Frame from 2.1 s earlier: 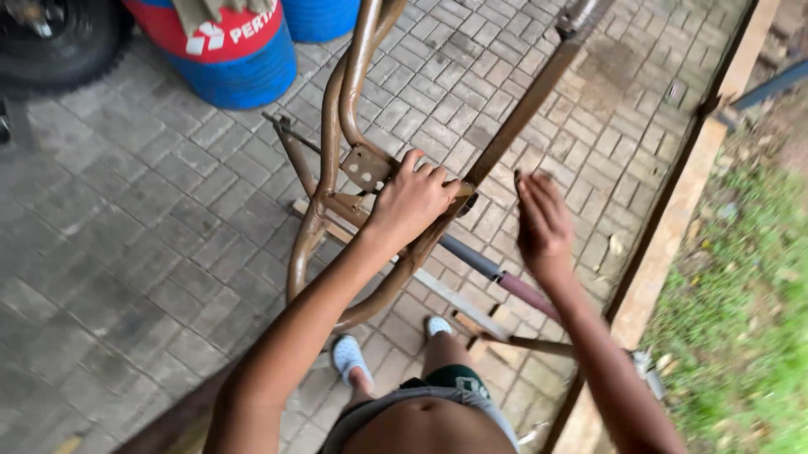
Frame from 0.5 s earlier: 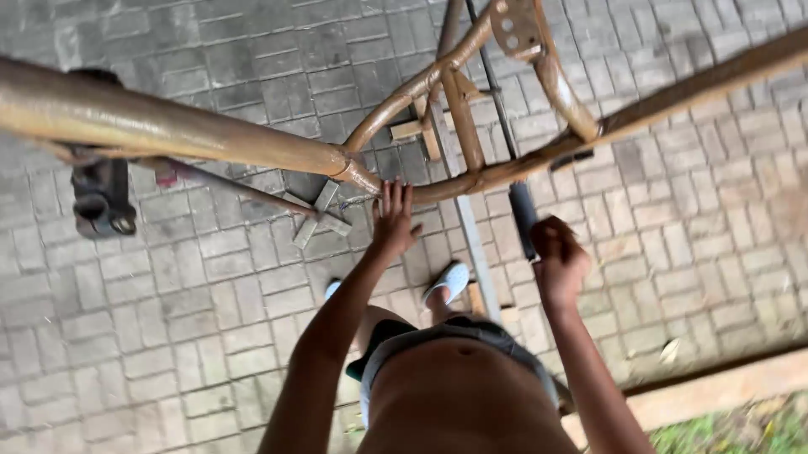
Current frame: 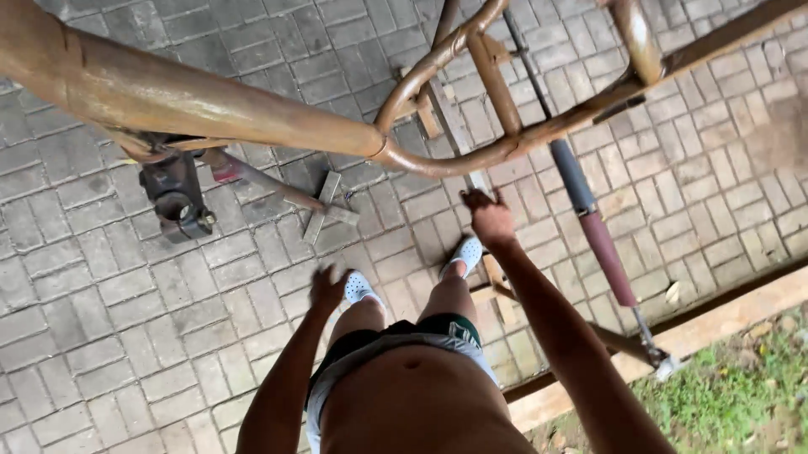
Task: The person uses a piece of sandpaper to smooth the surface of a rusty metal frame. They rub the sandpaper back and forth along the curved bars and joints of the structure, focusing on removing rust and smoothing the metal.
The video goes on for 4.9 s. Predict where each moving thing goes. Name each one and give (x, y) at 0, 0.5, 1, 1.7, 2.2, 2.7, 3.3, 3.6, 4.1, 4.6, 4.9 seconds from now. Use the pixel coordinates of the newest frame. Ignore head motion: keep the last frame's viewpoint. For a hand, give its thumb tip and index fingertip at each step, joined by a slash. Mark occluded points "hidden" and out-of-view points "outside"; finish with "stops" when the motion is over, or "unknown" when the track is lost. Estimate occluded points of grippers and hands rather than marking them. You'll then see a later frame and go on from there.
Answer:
worn brown sandpaper piece: (475, 199) (507, 309) (534, 323) (538, 192) (520, 131) (631, 89) (662, 60) (654, 76) (741, 91) (720, 96) (713, 108)
right hand: (477, 207)/(462, 192) (503, 310)/(504, 313) (522, 331)/(514, 327) (553, 164)/(553, 158) (550, 130)/(547, 127) (656, 97)/(696, 84) (715, 32)/(745, 38) (711, 69)/(780, 30) outside outside outside

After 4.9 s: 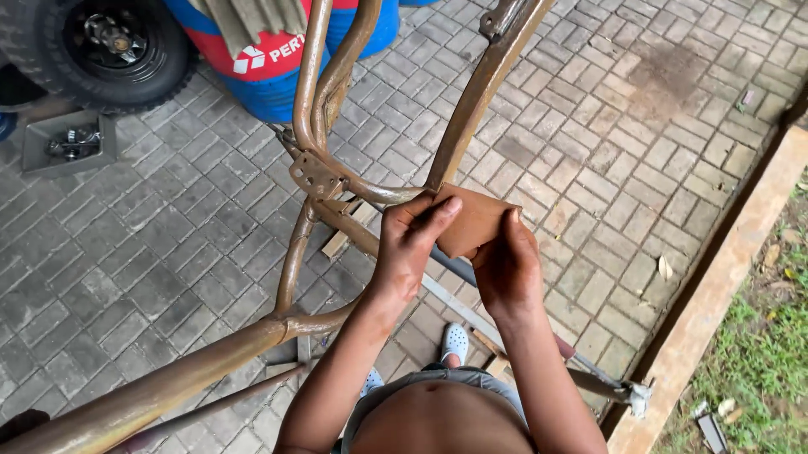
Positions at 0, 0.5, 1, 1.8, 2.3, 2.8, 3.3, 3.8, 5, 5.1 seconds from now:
worn brown sandpaper piece: (471, 221) (462, 233) (494, 212) (548, 214) (523, 197) stops
maroon sandpaper sheet: (509, 310) (509, 310) (509, 310) (509, 310) (509, 310) (508, 307) (508, 312) (529, 302) (511, 296) (515, 303)
left hand: (463, 201)/(445, 230) (458, 217)/(438, 235) (488, 207)/(474, 216) (519, 218)/(499, 214) (511, 315)/(513, 304) (491, 307)/(484, 291) (500, 319)/(494, 304) (507, 317)/(492, 310) (514, 299)/(508, 290) (515, 309)/(502, 295)
right hand: (512, 207)/(483, 218) (497, 226)/(478, 241) (514, 205)/(496, 221) (570, 209)/(563, 207) (553, 303)/(550, 299) (514, 303)/(511, 300) (513, 298)/(508, 294) (542, 285)/(533, 286) (534, 266)/(515, 249) (554, 238)/(497, 244)

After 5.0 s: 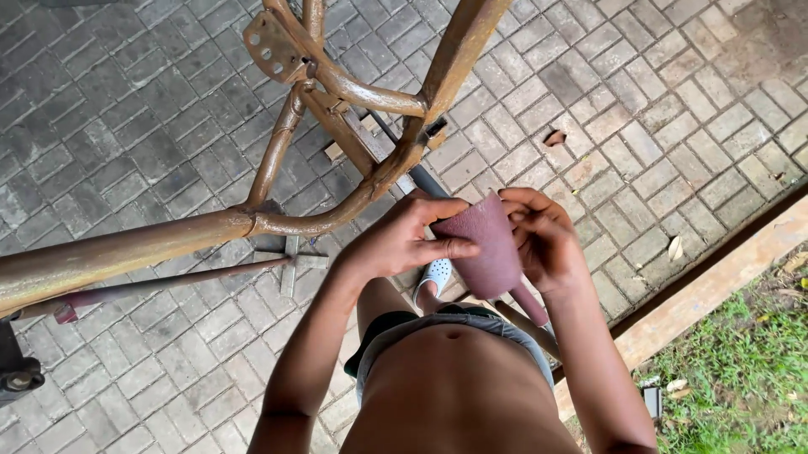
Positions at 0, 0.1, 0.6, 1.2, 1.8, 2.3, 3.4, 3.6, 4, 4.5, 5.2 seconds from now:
maroon sandpaper sheet: (481, 247) (480, 257) (474, 246) (472, 235) (470, 220) (462, 217) (389, 208) (370, 202) (311, 190) (235, 206) (306, 190)
left hand: (476, 253)/(474, 242) (473, 264)/(467, 245) (466, 216)/(471, 193) (476, 191)/(475, 184) (472, 181)/(477, 192) (455, 183)/(456, 182) (415, 164)/(402, 172) (405, 170)/(388, 177) (314, 117)/(355, 134) (297, 166)/(295, 167) (343, 139)/(339, 156)
right hand: (519, 219)/(504, 195) (548, 194)/(483, 185) (491, 227)/(479, 200) (469, 212)/(477, 212) (470, 189)/(476, 193) (453, 194)/(455, 197) (440, 150)/(440, 165) (406, 147)/(421, 173) (344, 114)/(356, 159) (275, 166)/(293, 190) (336, 166)/(372, 181)

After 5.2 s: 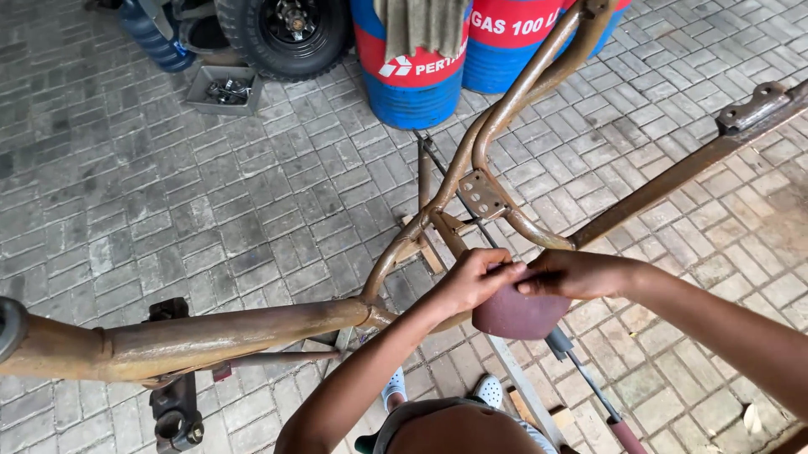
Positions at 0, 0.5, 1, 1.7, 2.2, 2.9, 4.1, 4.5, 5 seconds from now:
maroon sandpaper sheet: (520, 309) (534, 325) (519, 332) (535, 316) (534, 308) (557, 321) (724, 180) (785, 112) outside
left hand: (521, 269)/(510, 281) (535, 277)/(524, 289) (537, 306)/(535, 300) (507, 303)/(509, 286) (494, 282)/(490, 262) (518, 304)/(520, 282) (533, 258)/(537, 200) (534, 256)/(531, 205) (536, 254)/(529, 209)
right hand: (518, 290)/(545, 307) (529, 294)/(552, 307) (554, 329)/(553, 338) (549, 307)/(541, 317) (566, 293)/(544, 287) (594, 330)/(586, 312) (760, 240)/(695, 222) outside/(746, 151) outside

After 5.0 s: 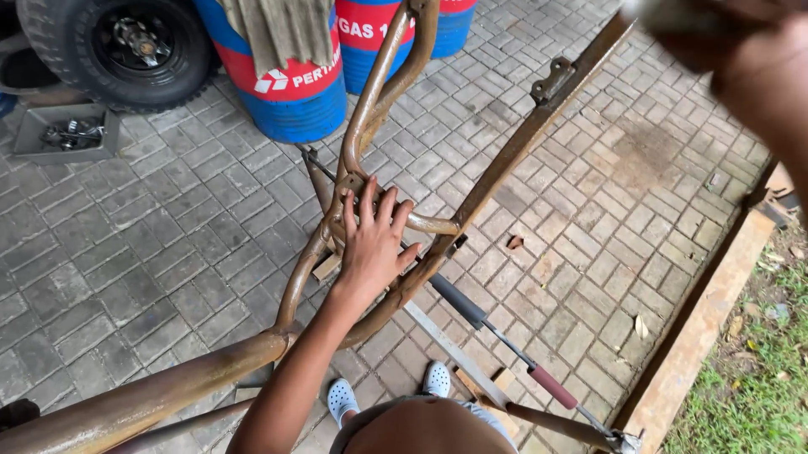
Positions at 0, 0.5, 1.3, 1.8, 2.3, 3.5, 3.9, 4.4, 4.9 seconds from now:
maroon sandpaper sheet: (675, 15) (672, 7) (441, 268) (442, 258) (394, 269) (341, 297) (367, 282) (385, 294) (380, 271)
left hand: (423, 242)/(407, 201) (423, 243)/(407, 204) (408, 268)/(417, 271) (447, 347)/(431, 257) (392, 338)/(379, 248) (346, 345)/(307, 259) (355, 318)/(336, 241) (343, 283)/(354, 248) (352, 257)/(354, 226)
right hand: (728, 65)/(727, 57) (718, 38)/(665, 29) (448, 270)/(445, 251) (445, 268)/(445, 227) (418, 291)/(401, 232) (381, 359)/(357, 273) (388, 335)/(386, 259) (418, 290)/(396, 273) (385, 275)/(387, 233)

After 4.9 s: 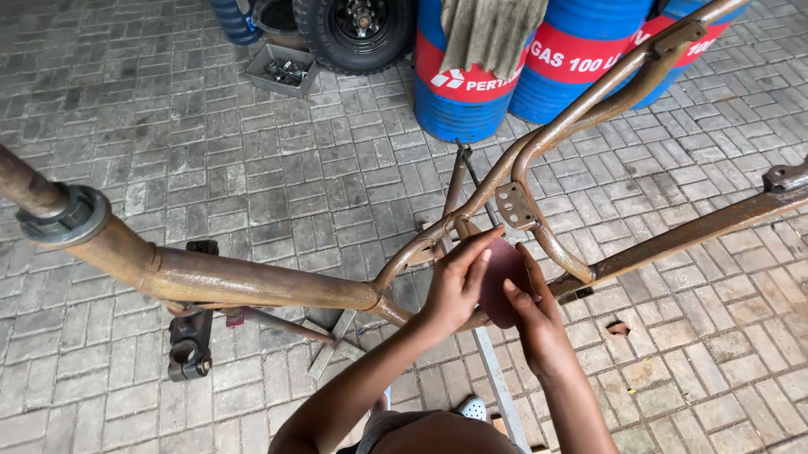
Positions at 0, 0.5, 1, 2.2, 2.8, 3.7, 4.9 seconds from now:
maroon sandpaper sheet: (502, 280) (512, 266) (688, 291) (570, 263) (541, 288) (481, 292) outside
left hand: (487, 255)/(499, 230) (504, 251)/(503, 213) (489, 230)/(486, 217) (532, 239)/(542, 244) (510, 282)/(519, 260) (457, 296)/(444, 295) outside
right hand: (508, 285)/(520, 249) (527, 277)/(525, 255) (633, 315)/(693, 303) (536, 294)/(532, 254) (573, 315)/(571, 301) (513, 311)/(510, 323) outside

